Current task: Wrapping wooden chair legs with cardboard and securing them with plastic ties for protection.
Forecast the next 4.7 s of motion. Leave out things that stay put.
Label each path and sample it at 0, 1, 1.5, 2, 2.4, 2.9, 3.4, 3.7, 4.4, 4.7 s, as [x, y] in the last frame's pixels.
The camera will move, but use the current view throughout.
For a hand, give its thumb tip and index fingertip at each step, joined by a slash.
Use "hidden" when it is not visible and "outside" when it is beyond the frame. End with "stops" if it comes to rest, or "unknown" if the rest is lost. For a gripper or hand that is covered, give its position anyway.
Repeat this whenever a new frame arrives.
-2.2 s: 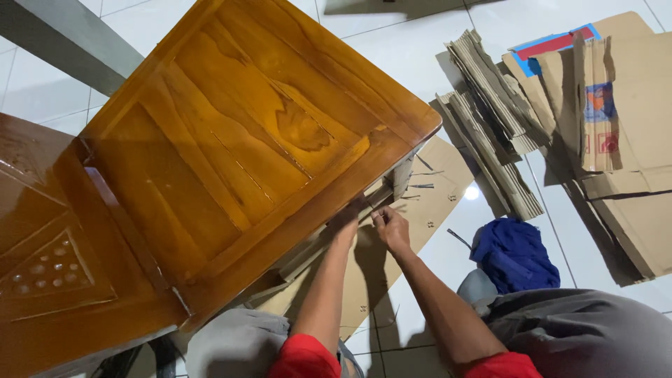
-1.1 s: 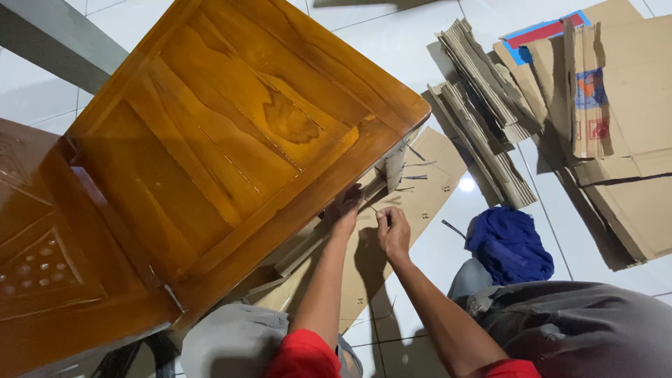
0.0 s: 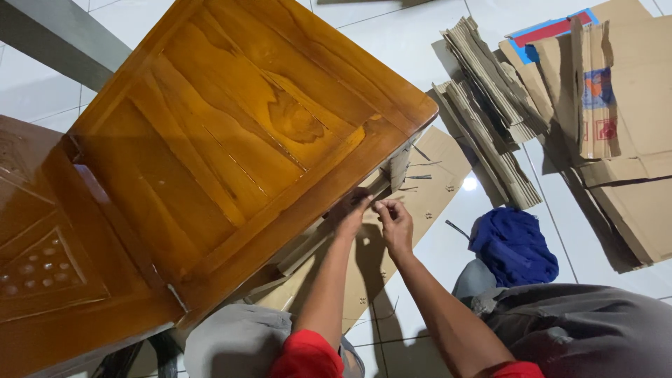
left hand: [374, 196]/[370, 194] [363, 207]/[365, 202] [365, 205]/[364, 199] [374, 201]/[366, 202] [357, 199]/[344, 199] [357, 207]/[353, 207] [358, 210]/[357, 209] [356, 218]/[362, 207] [358, 216]/[363, 205] [365, 205]/[366, 204]
right hand: [379, 204]/[380, 203] [374, 212]/[382, 198] [379, 214]/[384, 197] [375, 212]/[374, 207] [379, 215]/[378, 212] [370, 217]/[369, 216] [375, 208]/[371, 205] [374, 208]/[370, 205] [375, 202]/[381, 200] [374, 203]/[374, 203]

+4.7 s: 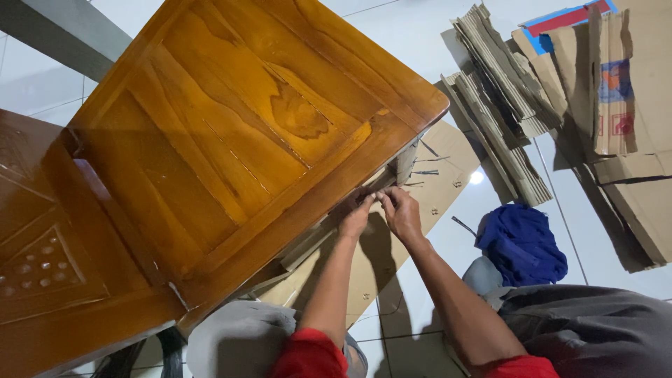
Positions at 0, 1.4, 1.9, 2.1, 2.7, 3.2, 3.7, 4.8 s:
left hand: [371, 197]/[371, 196] [349, 197]/[350, 194] [355, 190]/[354, 191] [358, 193]/[356, 192] [361, 195]/[358, 194] [362, 196]/[364, 191] [360, 200]/[361, 192] [367, 203]/[367, 197]

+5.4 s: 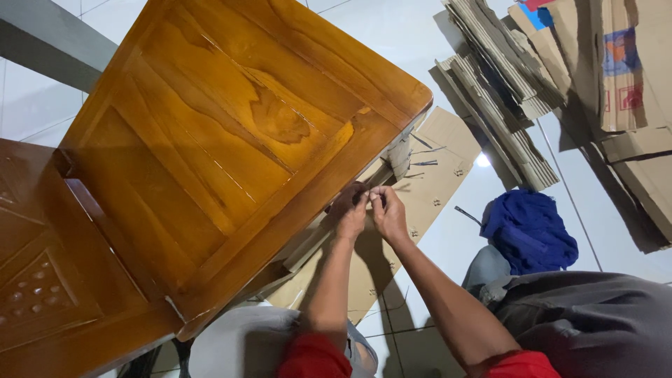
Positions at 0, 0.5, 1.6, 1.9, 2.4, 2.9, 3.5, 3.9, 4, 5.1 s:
long black plastic tie: [468, 215] [468, 215] [468, 215] [468, 215] [468, 215] [468, 215] [468, 215] [468, 215] [468, 215] [457, 208]
left hand: [363, 203]/[366, 191] [359, 200]/[371, 181] [361, 192]/[362, 191] [359, 190]/[359, 191] [363, 190]/[360, 186] [366, 187]/[363, 183] [368, 186]/[363, 183] [363, 198]/[358, 188] [362, 199]/[358, 189] [399, 251]/[403, 240]
right hand: [374, 196]/[372, 194] [375, 194]/[373, 192] [370, 194]/[372, 191] [370, 195]/[375, 191] [372, 196]/[378, 190] [366, 199]/[376, 188] [363, 209]/[372, 194] [376, 228]/[387, 216] [381, 231]/[392, 220] [456, 213]/[455, 214]

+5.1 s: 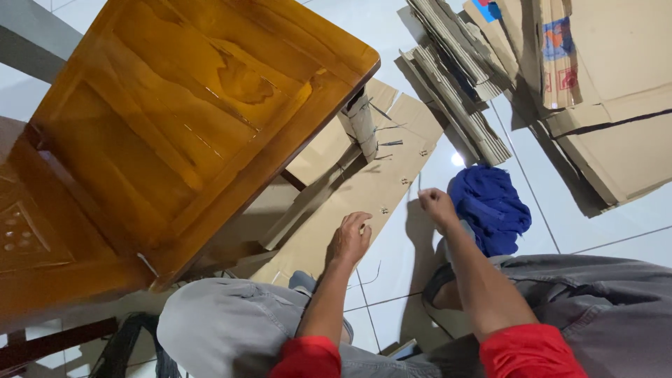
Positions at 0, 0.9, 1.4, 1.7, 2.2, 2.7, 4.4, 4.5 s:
long black plastic tie: [420, 187] [374, 226] [346, 271] [378, 312] [368, 351] stops
small bunch of black plastic ties: hidden hidden [161, 285] [161, 285] [161, 285] [161, 285] [155, 269] [171, 268]
left hand: [368, 230]/[372, 219] [376, 211]/[373, 208] [320, 235]/[320, 232] [313, 224]/[314, 221] [297, 246]/[298, 243] [271, 296]/[269, 292] [207, 255]/[194, 259] [219, 258]/[212, 258]
right hand: [422, 195]/[422, 196] [380, 192]/[379, 194] [399, 291]/[399, 287] [376, 291]/[378, 288] [330, 267]/[331, 266] [308, 295]/[303, 288] unknown

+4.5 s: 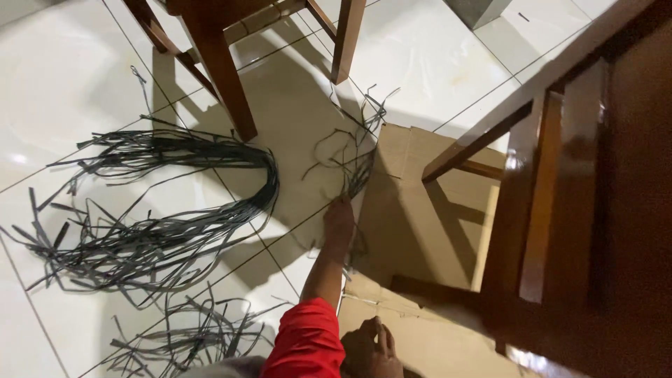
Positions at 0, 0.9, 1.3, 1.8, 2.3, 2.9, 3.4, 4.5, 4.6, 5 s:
small bunch of black plastic ties: [349, 184] [339, 263] [325, 269] [313, 267] stops
short black plastic tie: hidden hidden hidden hidden hidden [409, 346] [421, 356] [451, 374] [454, 375] [490, 368]
left hand: [348, 211]/[344, 203] [342, 298]/[343, 286] [341, 312]/[350, 284] [362, 334]/[370, 324] [361, 326]/[360, 320] [406, 349]/[400, 337] [429, 349]/[423, 338] [383, 297]/[378, 292] [374, 297]/[369, 286] [440, 344]/[445, 341]

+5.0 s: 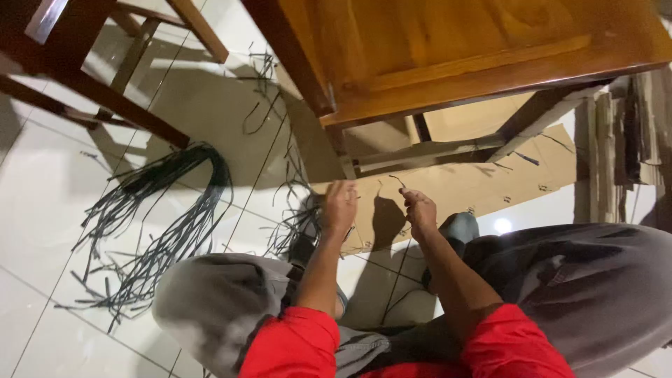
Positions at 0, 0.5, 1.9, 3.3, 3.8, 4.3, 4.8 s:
short black plastic tie: [400, 184] [421, 165] [401, 172] [404, 144] [405, 148] [410, 152] [411, 146]
left hand: [352, 190]/[353, 186] [409, 162]/[416, 144] [397, 154]/[392, 152] [401, 150]/[403, 146] [408, 150]/[404, 155] [395, 159]/[402, 151] [401, 148]/[408, 147]
right hand: [403, 192]/[401, 192] [425, 174]/[423, 175] [408, 146]/[408, 148] [408, 140]/[406, 135] [410, 143]/[410, 140] [416, 142]/[416, 143] [412, 148]/[415, 150]

